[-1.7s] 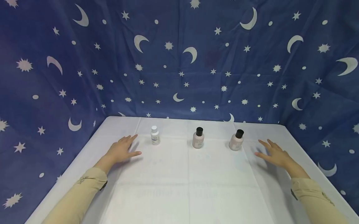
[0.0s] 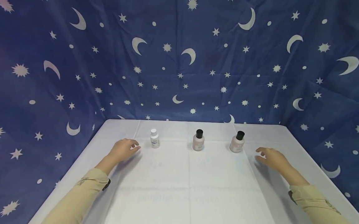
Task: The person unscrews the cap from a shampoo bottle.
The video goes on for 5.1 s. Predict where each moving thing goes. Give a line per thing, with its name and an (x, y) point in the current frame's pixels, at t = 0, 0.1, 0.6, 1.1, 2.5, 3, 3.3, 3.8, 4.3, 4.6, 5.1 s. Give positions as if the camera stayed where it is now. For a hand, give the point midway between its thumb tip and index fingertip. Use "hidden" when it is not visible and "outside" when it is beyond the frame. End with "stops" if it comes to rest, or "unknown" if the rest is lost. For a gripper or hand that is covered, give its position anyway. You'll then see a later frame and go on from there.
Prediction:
left hand: (138, 146) (139, 145) (139, 139) (142, 136) (148, 133) (150, 131) (151, 130) stops
right hand: (256, 155) (255, 156) (248, 155) (237, 156) (182, 151) (173, 145) (168, 141) (158, 139) (155, 138) stops

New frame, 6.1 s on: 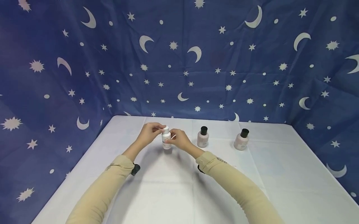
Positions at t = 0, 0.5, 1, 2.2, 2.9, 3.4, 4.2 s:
small white shampoo bottle: (167, 141) (176, 146) (188, 150) (197, 153) (198, 143) (200, 140) (201, 140)
white bottle cap: (165, 129) (175, 134) (185, 139) (193, 138) (190, 130) (193, 127) (195, 130)
left hand: (165, 129) (175, 134) (184, 141) (195, 137) (193, 134) (195, 124) (195, 129)
right hand: (166, 139) (175, 144) (186, 149) (193, 147) (194, 139) (197, 136) (199, 137)

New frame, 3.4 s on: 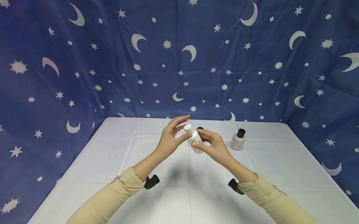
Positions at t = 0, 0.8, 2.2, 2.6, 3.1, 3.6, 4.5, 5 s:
left hand: (191, 125) (191, 132) (190, 131) (191, 132) (189, 136) (192, 125) (188, 135) (186, 138)

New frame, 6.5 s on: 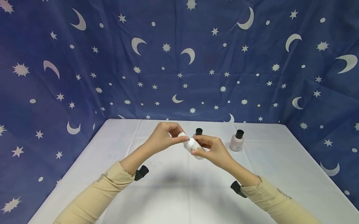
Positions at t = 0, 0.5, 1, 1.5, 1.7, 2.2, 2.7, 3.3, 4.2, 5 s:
small white shampoo bottle: (193, 147) (192, 149) (193, 147) (193, 148) (193, 148) (193, 148) (191, 148) (190, 149) (188, 151) (180, 154)
white bottle cap: (182, 136) (184, 138) (184, 136) (182, 138) (183, 138) (181, 138) (179, 139) (177, 141) (168, 144) (158, 153)
left hand: (185, 139) (185, 133) (185, 139) (184, 140) (184, 140) (183, 140) (180, 141) (177, 144) (170, 145) (160, 154)
right hand: (190, 146) (189, 146) (191, 145) (190, 146) (190, 146) (190, 146) (188, 147) (186, 148) (185, 149) (177, 152)

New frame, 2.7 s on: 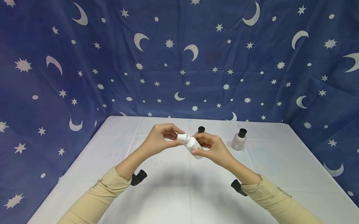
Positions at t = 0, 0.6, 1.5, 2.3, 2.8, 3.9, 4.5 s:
small white shampoo bottle: (194, 147) (192, 148) (190, 150) (182, 152) (174, 152) (160, 140) (158, 141)
white bottle cap: (182, 138) (180, 139) (171, 142) (160, 151) (156, 160) (152, 167) (152, 169)
left hand: (183, 139) (180, 142) (173, 143) (162, 152) (158, 161) (153, 169) (153, 171)
right hand: (191, 145) (189, 146) (187, 148) (179, 151) (171, 151) (157, 138) (156, 139)

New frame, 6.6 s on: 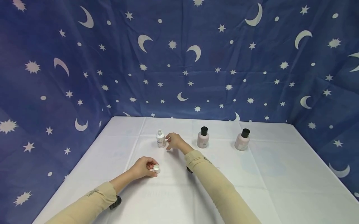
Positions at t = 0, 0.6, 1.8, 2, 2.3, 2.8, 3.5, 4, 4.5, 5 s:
left hand: (157, 171) (153, 172) (165, 152) (167, 151) (172, 149) (183, 146) (194, 137) (196, 133) (203, 130) (206, 129)
right hand: (165, 145) (168, 146) (181, 152) (185, 153) (190, 154) (196, 156) (207, 152) (209, 149) (209, 141) (206, 138)

